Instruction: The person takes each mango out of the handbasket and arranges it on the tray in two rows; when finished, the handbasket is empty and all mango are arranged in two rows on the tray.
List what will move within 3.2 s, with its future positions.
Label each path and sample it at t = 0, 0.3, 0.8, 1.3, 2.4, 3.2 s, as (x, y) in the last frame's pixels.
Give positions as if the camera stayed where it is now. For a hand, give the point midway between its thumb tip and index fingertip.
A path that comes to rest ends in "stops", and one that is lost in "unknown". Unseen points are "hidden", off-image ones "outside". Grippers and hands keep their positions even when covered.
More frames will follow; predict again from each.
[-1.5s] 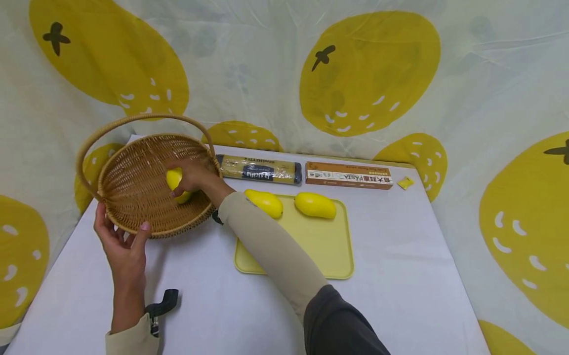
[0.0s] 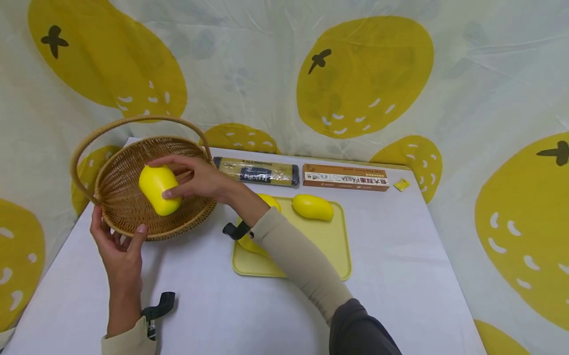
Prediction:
yellow mango: (159, 189) (174, 195) (212, 207) (246, 219) (305, 237) (310, 239)
right hand: (161, 181) (176, 186) (216, 200) (251, 213) (310, 235) (318, 238)

